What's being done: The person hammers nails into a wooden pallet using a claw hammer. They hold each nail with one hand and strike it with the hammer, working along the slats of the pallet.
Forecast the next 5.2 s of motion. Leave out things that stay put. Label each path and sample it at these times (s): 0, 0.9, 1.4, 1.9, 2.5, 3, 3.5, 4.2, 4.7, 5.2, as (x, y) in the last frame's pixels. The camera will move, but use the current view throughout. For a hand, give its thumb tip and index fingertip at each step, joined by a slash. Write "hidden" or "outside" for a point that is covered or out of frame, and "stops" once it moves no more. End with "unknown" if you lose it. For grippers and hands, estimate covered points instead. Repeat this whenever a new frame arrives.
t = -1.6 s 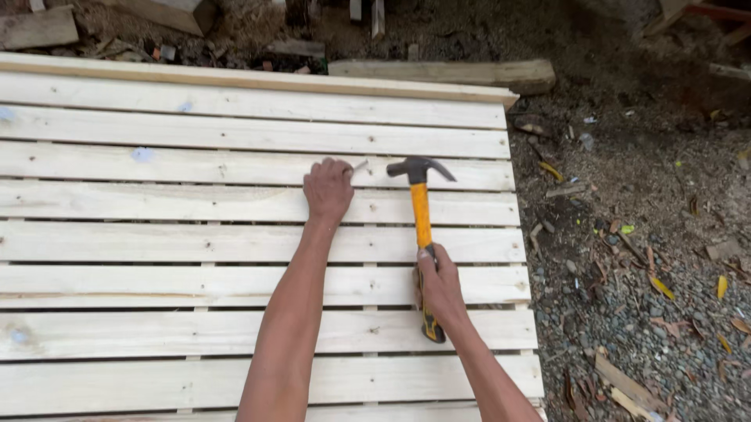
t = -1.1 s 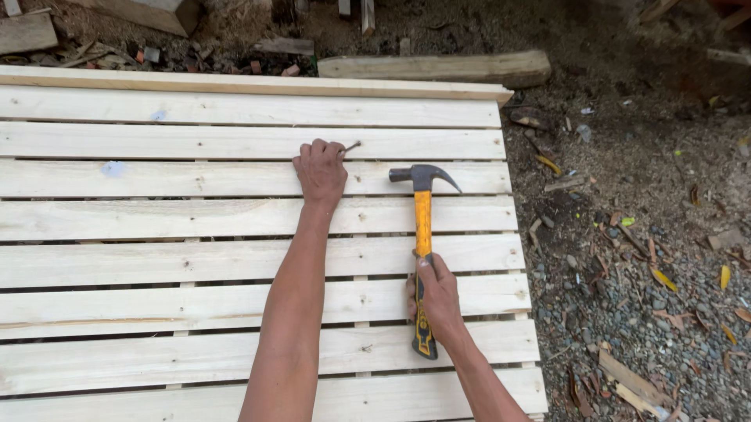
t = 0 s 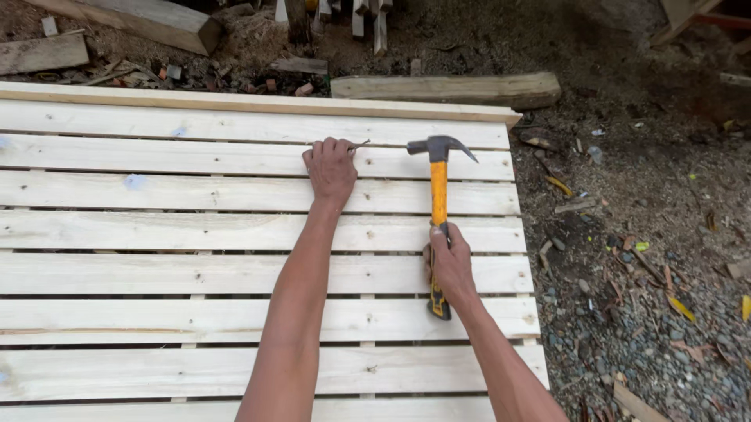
yellow-handled claw hammer: (439, 212) (417, 144) (459, 379) outside outside outside outside outside outside outside
long metal nail: (359, 144) (355, 127) (351, 164) outside outside outside outside outside outside outside
left hand: (351, 151)/(351, 146) (346, 136)/(348, 133) (359, 174)/(360, 170) outside outside outside outside outside outside outside
right hand: (433, 227)/(427, 234) (413, 172)/(419, 164) (448, 365)/(440, 358) unknown

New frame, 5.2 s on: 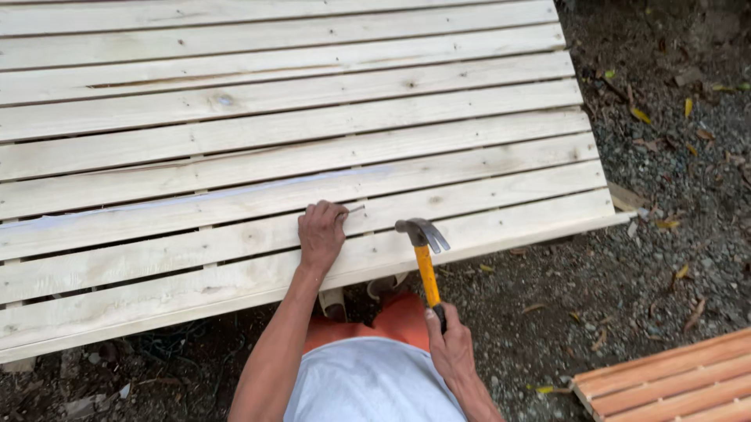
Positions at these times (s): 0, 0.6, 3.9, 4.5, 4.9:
yellow-handled claw hammer: (431, 290) (420, 263) (425, 212) (432, 212) (434, 217)
long metal nail: (353, 210) (347, 184) (327, 172) (338, 178) (339, 180)
left hand: (343, 212)/(344, 210) (338, 190)/(338, 188) (318, 180)/(318, 175) (329, 183)/(328, 181) (329, 184)/(329, 182)
right hand: (429, 309)/(434, 306) (417, 289)/(419, 280) (429, 218)/(410, 219) (438, 230)/(419, 235) (439, 230)/(421, 235)

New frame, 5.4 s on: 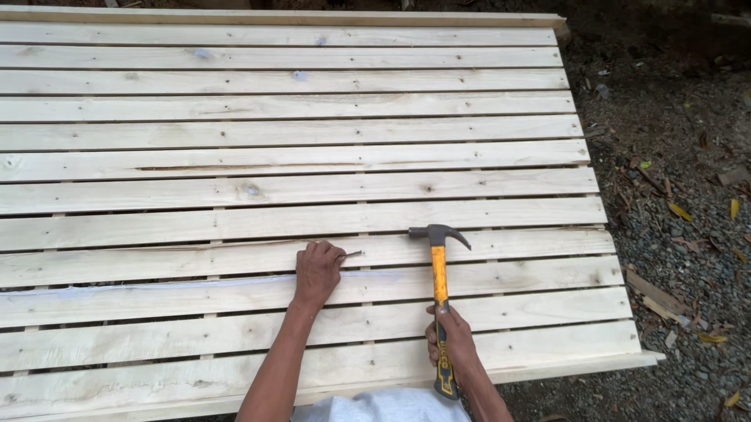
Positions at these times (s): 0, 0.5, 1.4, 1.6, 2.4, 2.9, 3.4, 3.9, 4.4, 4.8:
yellow-handled claw hammer: (440, 288) (411, 309) (414, 313) (427, 303) (425, 283) (401, 299) (425, 293) (421, 281) (400, 239) (411, 266)
long metal nail: (352, 254) (353, 256) (356, 260) (350, 237) (353, 235) (353, 245) (354, 208) (354, 206) (354, 205) (351, 195)
left hand: (342, 258)/(342, 256) (343, 261)/(344, 260) (343, 258)/(347, 257) (340, 244)/(342, 242) (344, 240)/(346, 238) (341, 238)/(345, 240) (343, 210)/(345, 210) (347, 209)/(347, 209) (343, 211)/(346, 211) (341, 197)/(342, 196)
right hand: (440, 309)/(427, 314) (418, 336)/(421, 329) (417, 336)/(422, 329) (430, 330)/(435, 326) (426, 309)/(429, 298) (402, 313)/(409, 308) (425, 316)/(430, 322) (423, 304)/(428, 308) (401, 258)/(408, 259) (410, 283)/(415, 289)

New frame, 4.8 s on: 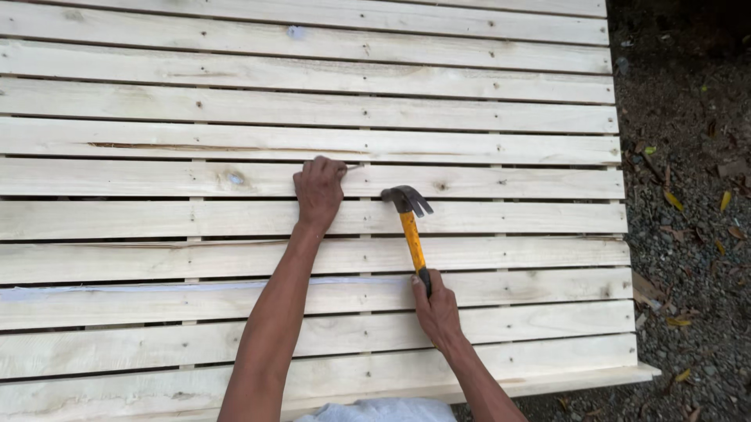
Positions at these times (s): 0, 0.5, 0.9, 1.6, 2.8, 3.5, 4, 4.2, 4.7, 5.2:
yellow-handled claw hammer: (417, 254) (414, 254) (423, 222) (415, 222) (422, 199) (418, 222) (413, 219) (413, 219) (422, 163) (415, 185)
long metal nail: (353, 168) (354, 147) (356, 147) (355, 150) (356, 148) (354, 121) stops
left hand: (342, 168)/(343, 167) (345, 152)/(344, 151) (345, 151)/(345, 150) (344, 151)/(344, 148) (341, 153)/(346, 151) (337, 121)/(339, 121) (343, 122)/(344, 122) stops
right hand: (415, 274)/(418, 279) (413, 279)/(418, 282) (419, 250)/(422, 249) (409, 243)/(412, 248) (404, 213)/(409, 215) (412, 240)/(410, 250) (411, 242)/(410, 251) (409, 239)/(409, 246) (409, 175)/(414, 173) (410, 204)/(407, 218)

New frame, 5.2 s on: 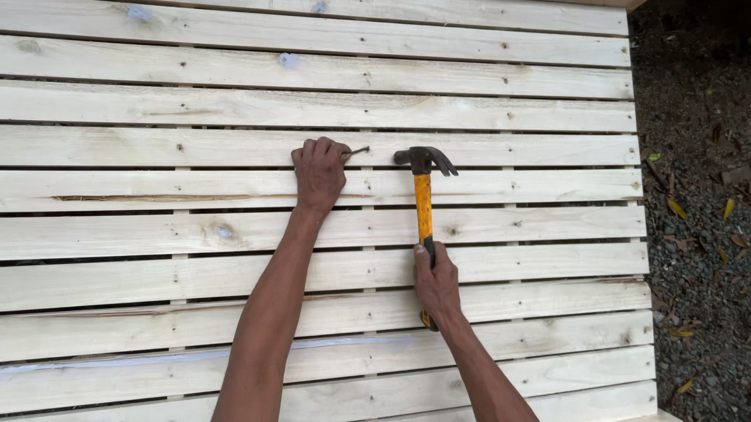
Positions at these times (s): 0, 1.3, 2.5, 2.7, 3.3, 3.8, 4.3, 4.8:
yellow-handled claw hammer: (425, 224) (417, 227) (436, 236) (417, 244) (423, 226) (421, 220) (456, 246) (423, 239)
long metal nail: (358, 151) (358, 153) (357, 167) (360, 175) (358, 161) stops
left hand: (346, 154)/(346, 153) (344, 157)/(346, 156) (346, 179)/(348, 177) (346, 180)/(349, 177) (333, 170)/(348, 164) (334, 172)/(349, 165) (340, 167)/(350, 165) (336, 166)/(348, 164)
right hand: (420, 245)/(416, 259) (415, 252)/(415, 262) (427, 268)/(427, 267) (413, 272)/(414, 277) (420, 258)/(424, 255) (416, 249)/(421, 249) (440, 279)/(443, 271) (416, 261)/(420, 264)

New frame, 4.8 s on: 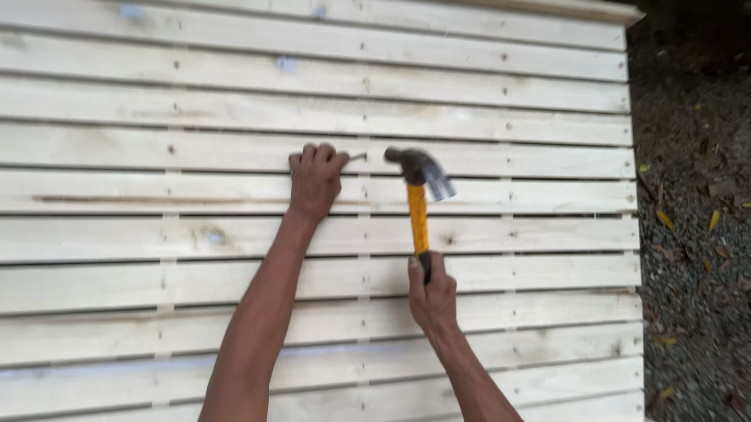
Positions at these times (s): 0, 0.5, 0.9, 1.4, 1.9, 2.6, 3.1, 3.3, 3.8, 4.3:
yellow-handled claw hammer: (420, 234) (432, 223) (424, 231) (457, 189) (426, 186) (420, 196) (452, 113) (393, 118) (423, 163) (428, 167)
long metal nail: (357, 157) (371, 172) (355, 124) (358, 118) (353, 113) (352, 81) (352, 82) (348, 75) (352, 60) (351, 48)
left hand: (333, 160)/(345, 158) (355, 184)/(358, 182) (340, 129)/(344, 127) (339, 122)/(345, 121) (338, 117)/(341, 116) (339, 83)/(340, 82) (336, 85)/(341, 85) (334, 79)/(340, 79) (337, 66)/(338, 63) (336, 54)/(338, 54)
right hand: (413, 256)/(417, 260) (423, 251)/(419, 266) (419, 256)/(417, 266) (436, 216)/(441, 208) (418, 215)/(416, 226) (413, 219)/(411, 236) (431, 148)/(435, 148) (399, 138)/(409, 146) (412, 183)/(407, 199) (418, 191)/(411, 201)

